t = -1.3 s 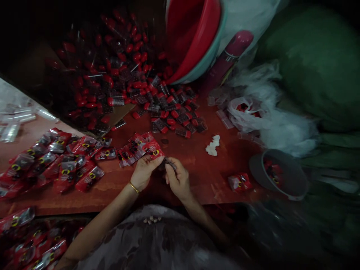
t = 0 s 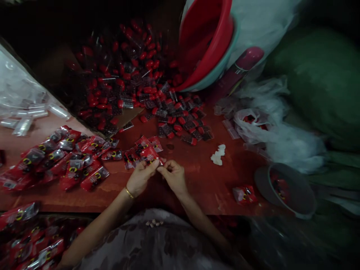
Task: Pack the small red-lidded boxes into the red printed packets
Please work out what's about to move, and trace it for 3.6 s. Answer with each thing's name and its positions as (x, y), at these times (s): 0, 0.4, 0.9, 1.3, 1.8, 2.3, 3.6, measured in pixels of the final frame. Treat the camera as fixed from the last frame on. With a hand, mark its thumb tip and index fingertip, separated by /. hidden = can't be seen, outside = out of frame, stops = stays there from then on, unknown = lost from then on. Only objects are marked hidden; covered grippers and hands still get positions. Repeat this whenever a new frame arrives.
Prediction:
red printed packet: hidden (155, 145) (155, 145) (154, 145) (156, 145) (161, 143) (164, 158)
small red-lidded clear box: hidden hidden (178, 159) (186, 155) stops
left hand: (157, 160)/(159, 164) (92, 150)/(107, 146) (149, 151)/(150, 148) (150, 152)/(153, 147) (148, 149)/(148, 140) (158, 151)/(158, 152) (168, 158)/(165, 157)
right hand: (160, 164)/(165, 169) (178, 146)/(179, 140) (174, 161)/(174, 157) (156, 153)/(158, 150) (164, 146)/(162, 155) (165, 150)/(165, 159) (177, 158)/(175, 163)

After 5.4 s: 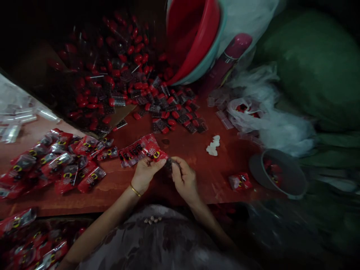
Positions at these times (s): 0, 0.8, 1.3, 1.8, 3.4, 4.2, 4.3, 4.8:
left hand: (166, 160)/(163, 163) (162, 156)/(165, 156) (166, 160)/(167, 161) (160, 165)/(166, 170) (154, 148)/(153, 143) (145, 144)/(135, 131) (147, 144)/(143, 136) (154, 145)/(153, 149)
right hand: (174, 165)/(170, 160) (165, 163)/(161, 159) (162, 168)/(162, 165) (153, 171)/(160, 165) (161, 147)/(159, 156) (164, 144)/(164, 155) (164, 145)/(162, 154) (164, 147)/(163, 148)

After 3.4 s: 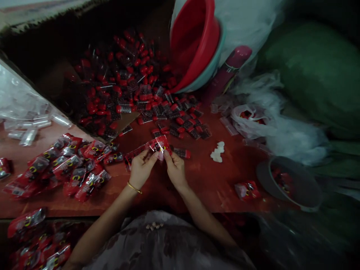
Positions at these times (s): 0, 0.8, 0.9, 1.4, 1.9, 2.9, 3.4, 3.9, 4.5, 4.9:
red printed packet: (161, 146) (161, 148) (162, 148) (158, 149) (165, 153) (161, 155) (162, 157) (164, 162) (162, 161) (161, 154)
small red-lidded clear box: (182, 153) (182, 153) (182, 153) (182, 153) (182, 153) (188, 163) (181, 174) (176, 176) (177, 169) (174, 165)
left hand: (159, 153)/(157, 148) (150, 149)/(140, 137) (152, 149)/(147, 141) (159, 150)/(157, 154) (167, 154)/(165, 158) (161, 150)/(158, 155) (164, 153)/(161, 155) (168, 158)/(166, 158) (172, 165)/(169, 164) (172, 162)/(170, 164)
right hand: (165, 153)/(163, 161) (168, 150)/(168, 160) (168, 150)/(166, 159) (168, 152)/(167, 153) (173, 158)/(170, 162) (184, 165)/(192, 160) (182, 177)/(177, 173) (175, 177)/(171, 176) (173, 171)/(171, 169) (173, 167)/(171, 168)

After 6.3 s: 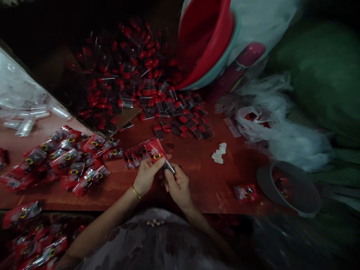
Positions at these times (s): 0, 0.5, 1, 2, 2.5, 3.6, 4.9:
red printed packet: (156, 151) (167, 154) (167, 158) hidden hidden hidden hidden
bunch of filled red packets: (61, 159) (61, 159) (61, 159) (59, 167) (57, 172) (46, 194) hidden
left hand: (165, 159)/(169, 161) (176, 162)/(178, 165) (173, 163)/(178, 164) (2, 210)/(4, 204) (28, 232)/(3, 225) (47, 163)/(56, 158) (87, 134)/(91, 128)
right hand: (166, 169)/(163, 168) (173, 168)/(168, 170) (171, 171)/(171, 171) (100, 186)/(102, 152) (93, 185)/(97, 149) (71, 205)/(74, 168) (97, 155)/(105, 143)

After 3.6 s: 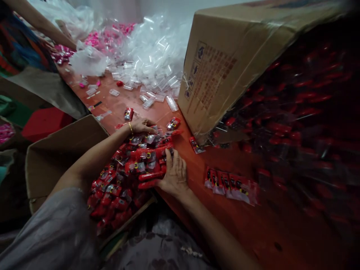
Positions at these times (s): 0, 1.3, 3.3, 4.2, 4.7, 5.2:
left hand: (157, 134)/(158, 133) (186, 128)/(188, 124) unknown
right hand: (151, 176)/(167, 150) (188, 152)/(198, 145) (202, 155)/(202, 149) (227, 132)/(225, 120) (253, 162)/(253, 148) outside

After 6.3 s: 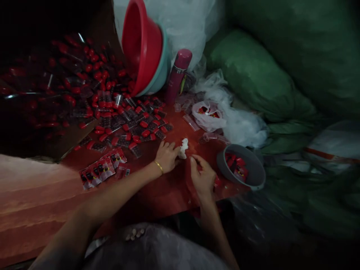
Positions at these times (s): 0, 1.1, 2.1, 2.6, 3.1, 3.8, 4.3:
red printed packet: hidden (118, 157) (124, 162) (117, 171) (107, 168) (111, 164) (113, 164)
small red-lidded clear box: hidden hidden hidden (125, 152) (133, 151) (121, 179) (121, 174)
left hand: (181, 160)/(180, 151) (122, 176)/(126, 172) (118, 171)/(118, 178) (111, 176)/(114, 176) (100, 165)/(103, 168) (107, 164)/(110, 167) (114, 172)/(112, 166)
right hand: (194, 159)/(192, 155) (143, 177)/(139, 174) (124, 167)/(123, 167) (117, 174)/(117, 177) (136, 155)/(139, 146) (130, 180)/(128, 181) (125, 176)/(124, 178)

